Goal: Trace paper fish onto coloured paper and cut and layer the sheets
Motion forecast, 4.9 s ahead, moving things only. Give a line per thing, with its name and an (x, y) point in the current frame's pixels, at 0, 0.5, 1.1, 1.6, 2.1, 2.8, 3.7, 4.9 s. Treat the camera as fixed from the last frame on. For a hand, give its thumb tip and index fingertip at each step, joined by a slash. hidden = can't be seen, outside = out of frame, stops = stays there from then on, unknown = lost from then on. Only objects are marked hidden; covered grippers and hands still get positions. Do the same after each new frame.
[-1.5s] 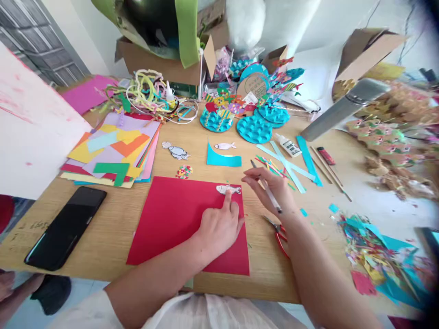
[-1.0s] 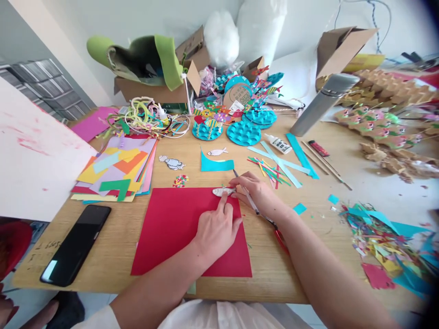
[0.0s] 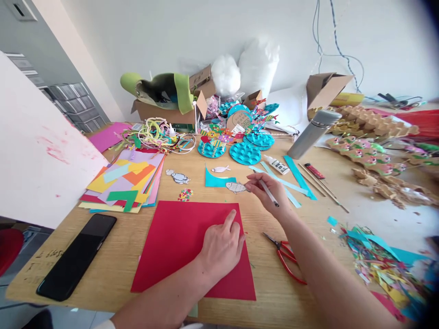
large red paper sheet: (194, 246) (194, 246) (194, 246) (194, 246) (194, 246) (194, 246) (195, 248) (178, 99)
white paper fish template: (236, 187) (217, 170) (218, 170) (218, 170) (218, 170) (218, 170) hidden hidden
white pen: (268, 191) (231, 163) (251, 201) (274, 210) stops
red-handled scissors: (285, 255) (285, 255) (285, 255) (285, 255) (285, 255) (245, 200) (242, 203) (335, 202)
left hand: (239, 235)/(236, 232) (240, 236)/(235, 234) (242, 237)/(235, 241) (241, 236)/(233, 239) (250, 306)/(235, 282) (215, 294)/(220, 287) outside (172, 176)/(160, 145)
right hand: (245, 184)/(247, 179) (223, 165)/(223, 162) (241, 201)/(239, 197) (277, 213)/(262, 198) (306, 264)/(289, 253) (244, 206)/(246, 206) (216, 209)/(227, 196) (273, 192)/(290, 188)

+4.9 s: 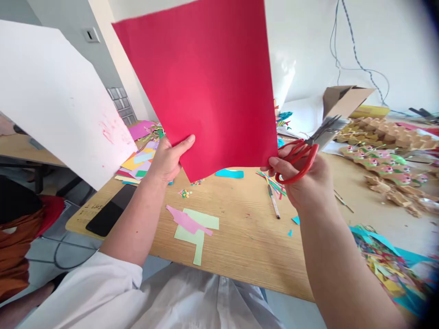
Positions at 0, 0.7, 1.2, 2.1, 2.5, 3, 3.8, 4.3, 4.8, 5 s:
large red paper sheet: (209, 90) (201, 143) (203, 142) (206, 146) (207, 146) (209, 148) (213, 152) stops
red-handled scissors: (304, 154) (254, 194) (248, 198) (251, 197) (251, 196) (250, 197) (251, 196) stops
left hand: (199, 137)/(192, 121) (193, 158)/(190, 154) (194, 159)/(191, 151) (199, 162)/(196, 155) (199, 162)/(195, 155) (200, 163)/(197, 154) (204, 165)/(199, 156) (204, 165)/(199, 155) (204, 165)/(199, 155) (203, 166)/(201, 159)
right hand: (268, 158)/(281, 156) (242, 187)/(250, 197) (235, 193)/(241, 204) (238, 189)/(246, 202) (237, 191)/(247, 202) (236, 193)/(245, 202) (235, 193)/(246, 201) (236, 194)/(246, 201) (238, 192)/(244, 200) (240, 190)/(245, 199)

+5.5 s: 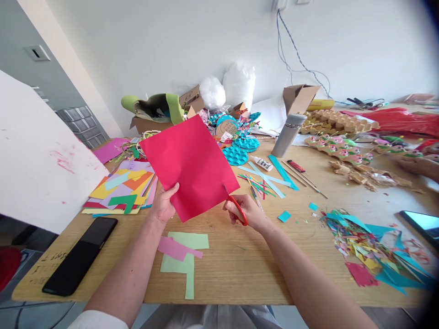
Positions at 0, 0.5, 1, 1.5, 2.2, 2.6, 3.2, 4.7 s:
large red paper sheet: (191, 166) (194, 169) (195, 169) (195, 170) (196, 171) stops
left hand: (182, 184)/(179, 176) (184, 185)/(182, 179) (184, 186)/(182, 180) (185, 186)/(182, 179) (187, 186)/(183, 178) (188, 187)/(186, 178) stops
right hand: (220, 205)/(229, 212) (221, 203)/(231, 214) (221, 201)/(228, 212) (223, 200)/(228, 213) (223, 200)/(229, 212) (225, 199)/(236, 217) stops

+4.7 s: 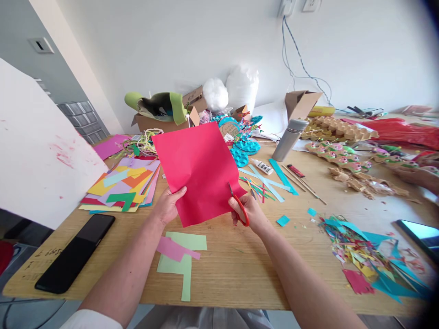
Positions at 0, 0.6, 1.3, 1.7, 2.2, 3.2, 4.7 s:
large red paper sheet: (200, 173) (201, 173) (201, 173) (197, 170) (202, 176) (207, 181) (207, 182)
red-handled scissors: (238, 204) (238, 203) (239, 203) (242, 206) (252, 207) (276, 208) (271, 206)
left hand: (189, 188)/(189, 180) (190, 188)/(190, 181) (193, 192)/(192, 182) (189, 189)/(187, 179) (186, 194)/(187, 182) (189, 198)/(192, 187) (191, 199)/(194, 187)

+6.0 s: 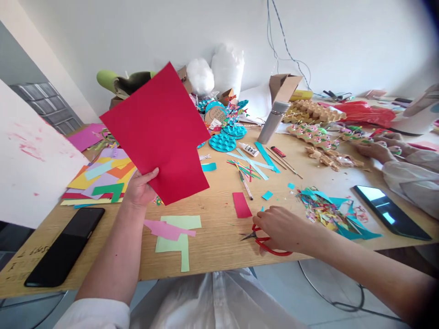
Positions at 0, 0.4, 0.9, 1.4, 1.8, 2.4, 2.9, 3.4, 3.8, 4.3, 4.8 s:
large red paper sheet: (159, 135) (134, 120) (111, 124) (119, 126) (124, 128) (124, 130) (119, 127) (120, 131) (120, 134) (148, 153) (169, 161)
red-handled scissors: (264, 240) (258, 239) (253, 240) stops
small red paper rectangle: (241, 205) (241, 205) (240, 201) (236, 203) (236, 205) (223, 207) (218, 203) (207, 193) (200, 166) (204, 169) hidden
left hand: (161, 169)/(156, 156) (144, 161)/(138, 153) (128, 167)/(122, 157) (134, 170)/(129, 159) (137, 170)/(131, 158) (136, 171)/(129, 158) (135, 170)/(128, 159) (132, 171)/(127, 160) (131, 171)/(126, 160) (146, 172)/(145, 164) (161, 178)/(160, 169)
right hand: (261, 243)/(262, 230) (261, 241)/(252, 232) (239, 206)/(249, 206) (238, 210)/(247, 206) (239, 212)/(249, 207) (240, 208)/(238, 209) (221, 210)/(229, 207) (214, 198)/(217, 190) (208, 167)/(204, 161) (208, 163)/(206, 159) (192, 162)/(192, 162)

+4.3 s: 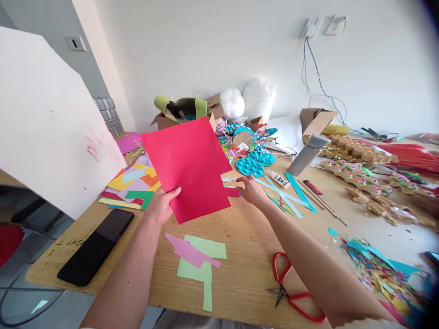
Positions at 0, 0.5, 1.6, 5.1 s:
large red paper sheet: (189, 169) (206, 181) (278, 258) (245, 254)
red-handled scissors: (290, 292) (290, 292) hidden (275, 252)
left hand: (184, 188)/(182, 179) (197, 196)/(195, 187) (180, 177)/(198, 183) (206, 218)/(207, 201)
right hand: (236, 187)/(235, 182) (230, 187)/(226, 185) (297, 233)/(290, 229) (280, 260)/(276, 254)

